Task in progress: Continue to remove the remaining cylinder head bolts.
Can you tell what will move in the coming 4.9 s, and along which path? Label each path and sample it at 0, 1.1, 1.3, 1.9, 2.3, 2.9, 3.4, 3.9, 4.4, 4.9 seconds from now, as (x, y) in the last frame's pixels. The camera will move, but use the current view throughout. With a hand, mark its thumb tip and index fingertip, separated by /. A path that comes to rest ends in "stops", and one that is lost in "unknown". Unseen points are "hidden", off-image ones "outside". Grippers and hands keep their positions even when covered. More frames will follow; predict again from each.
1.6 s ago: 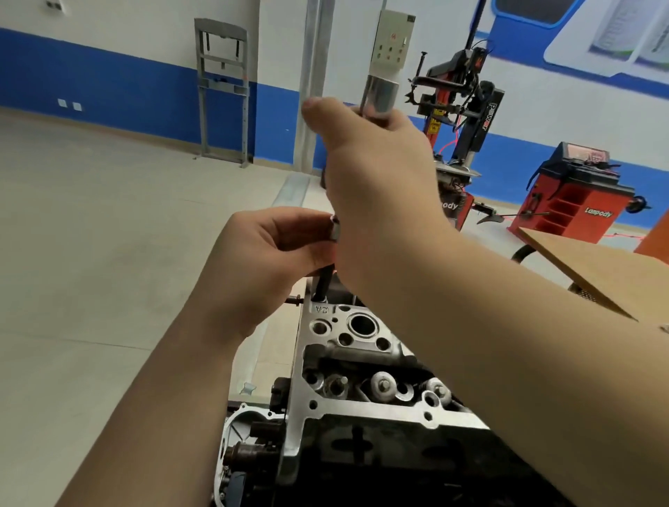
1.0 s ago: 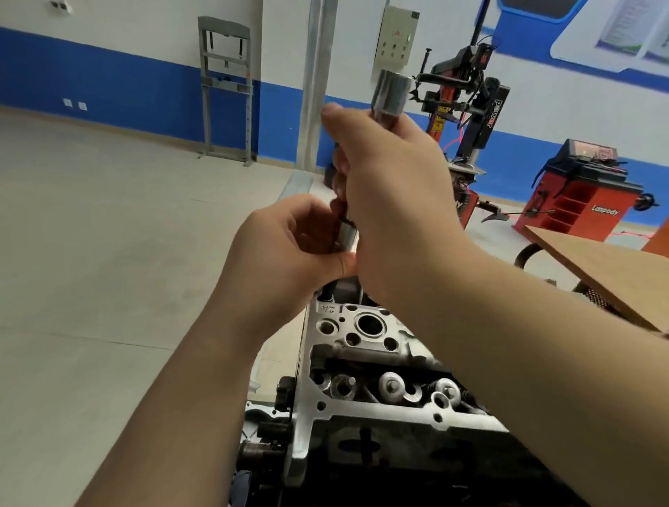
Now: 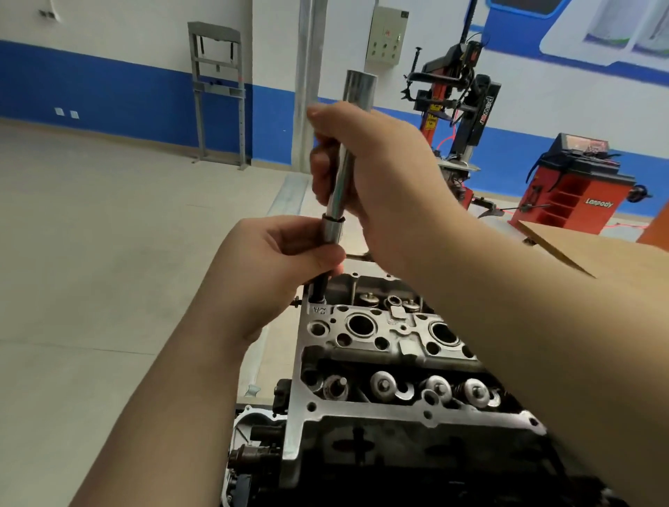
chrome extension bar: (348, 148) (346, 146) (348, 143) (357, 142) (340, 142) (340, 137) (335, 140) (330, 146) (350, 138) (344, 137)
left hand: (334, 254)/(338, 235) (333, 251)/(341, 239) (343, 257)/(342, 229) (331, 255)/(325, 230) (325, 241)/(346, 241) (316, 241)/(336, 227) (330, 237)/(341, 221) (335, 238)/(343, 227) (353, 260)/(352, 242) (344, 247)/(334, 227)
right hand: (316, 123)/(324, 148) (301, 105)/(329, 145) (305, 128)/(312, 145) (332, 114)/(335, 137) (304, 85)/(301, 141) (321, 52)/(333, 99) (294, 58)/(314, 101) (285, 76)/(306, 108) (301, 89)/(325, 135) (323, 151)/(347, 152)

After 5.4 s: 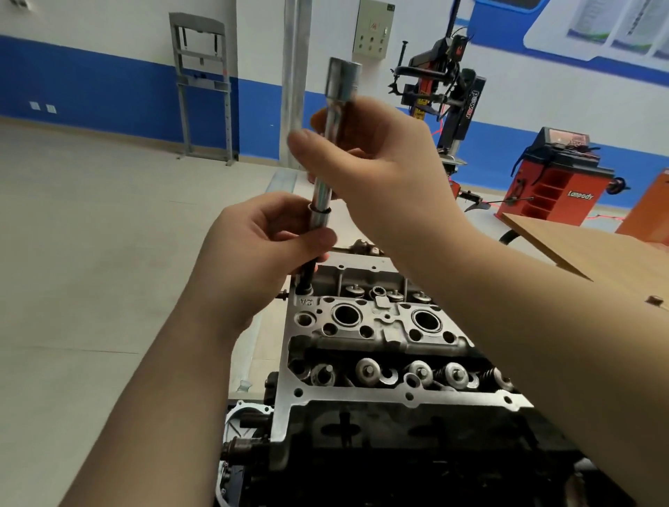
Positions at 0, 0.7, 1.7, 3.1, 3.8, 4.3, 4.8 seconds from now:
chrome extension bar: (332, 134) (314, 129) (320, 126) (303, 97) (315, 100) (446, 175) outside
chrome socket with long black bit: (314, 246) (308, 244) (309, 243) (305, 221) (304, 220) (361, 237) outside
left hand: (328, 238)/(324, 220) (330, 239)/(310, 212) (337, 236)/(321, 205) (328, 191)/(326, 166) (332, 190)/(326, 165) (390, 234)/(398, 236) outside
right hand: (303, 144)/(315, 148) (290, 139)/(313, 140) (308, 140)/(316, 143) (334, 227)/(328, 232) (326, 271)/(311, 258) (585, 77)/(467, 153) outside

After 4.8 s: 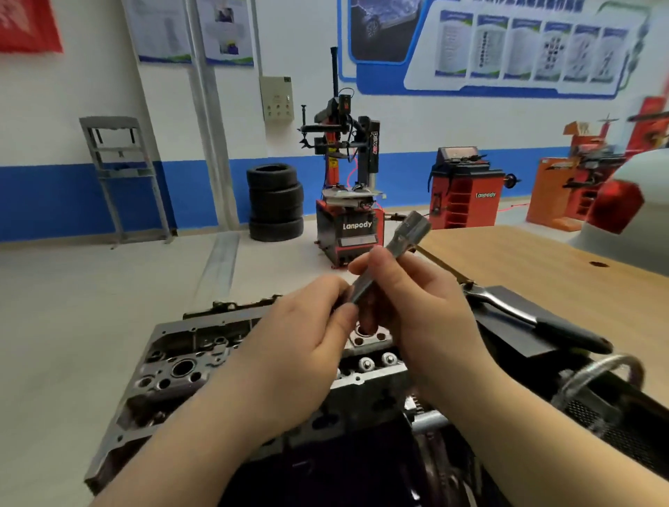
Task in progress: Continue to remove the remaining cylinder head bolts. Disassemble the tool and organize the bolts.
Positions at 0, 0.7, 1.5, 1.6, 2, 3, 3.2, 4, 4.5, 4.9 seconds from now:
chrome extension bar: (387, 256) (599, 221) (622, 224) (626, 227) (586, 308) outside outside outside outside outside
chrome socket with long black bit: (341, 303) (487, 281) (524, 317) (501, 325) (508, 310) outside outside outside outside outside
ratchet wrench with black handle: (533, 319) (533, 319) (533, 319) (533, 319) (550, 313) (602, 295) outside outside outside outside
left hand: (353, 304)/(358, 324) (551, 262)/(557, 283) (558, 249)/(560, 274) (505, 248)/(527, 275) (523, 263)/(531, 258) (622, 295)/(624, 292) outside outside outside outside
right hand: (374, 254)/(351, 276) (566, 207)/(534, 235) (632, 175)/(584, 201) (624, 171)/(582, 200) (520, 304)/(522, 300) outside outside outside outside outside

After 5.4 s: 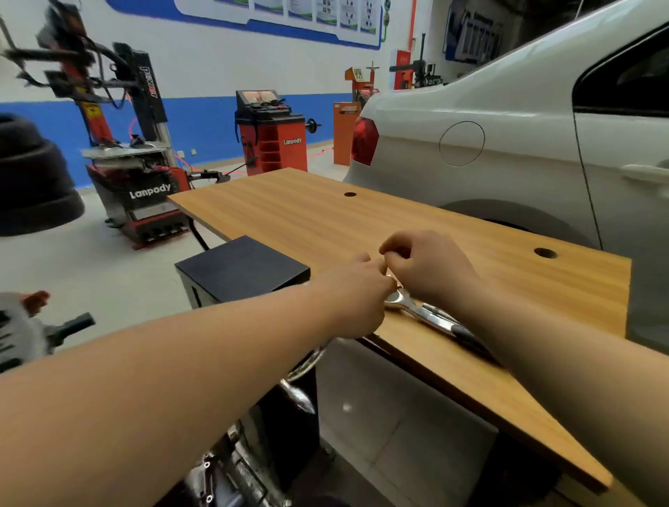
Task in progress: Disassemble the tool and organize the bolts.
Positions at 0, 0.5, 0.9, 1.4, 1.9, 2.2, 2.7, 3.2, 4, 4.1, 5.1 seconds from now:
left hand: (378, 300)/(392, 284) (208, 281)/(217, 273) outside outside outside outside outside outside outside outside outside
right hand: (391, 250)/(379, 251) (415, 255)/(411, 254) (287, 261)/(276, 260) outside outside outside outside outside outside outside outside

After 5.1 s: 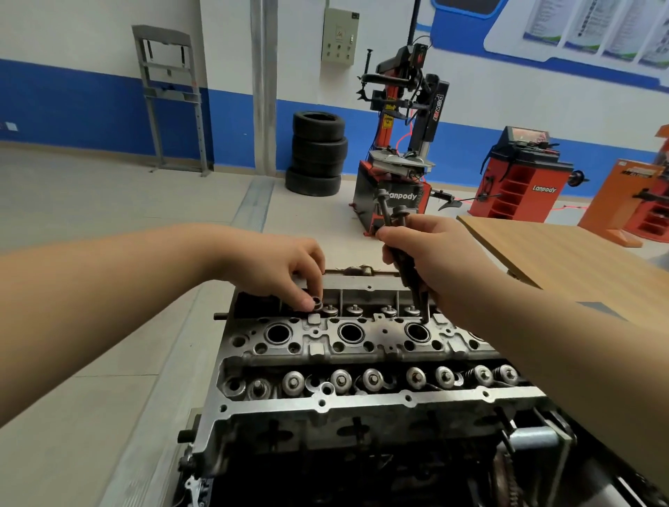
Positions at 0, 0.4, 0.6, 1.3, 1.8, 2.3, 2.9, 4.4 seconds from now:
long dark cylinder head bolt: (412, 267) (382, 260) (368, 230) (400, 260) (430, 252) (639, 297) outside outside
long dark cylinder head bolt: (408, 261) (381, 255) (366, 226) (396, 258) (425, 248) (618, 303) outside outside
long dark cylinder head bolt: (395, 238) (372, 232) (361, 220) (398, 238) (424, 225) (624, 291) outside outside
long dark cylinder head bolt: (316, 304) (350, 251) (341, 250) (376, 238) (400, 228) (608, 309) outside outside
long dark cylinder head bolt: (243, 310) (243, 310) (243, 310) (245, 310) (337, 231) (615, 250) outside outside
left hand: (317, 305)/(318, 307) (344, 206)/(351, 220) (343, 202)/(345, 217) (262, 315)/(250, 318) (339, 167)/(331, 203) (662, 200)/(603, 217) outside outside
right hand: (382, 232)/(379, 246) (334, 230)/(348, 234) (322, 228)/(338, 233) (362, 212)/(361, 227) (382, 207)/(388, 221) (580, 243)/(569, 251) outside outside

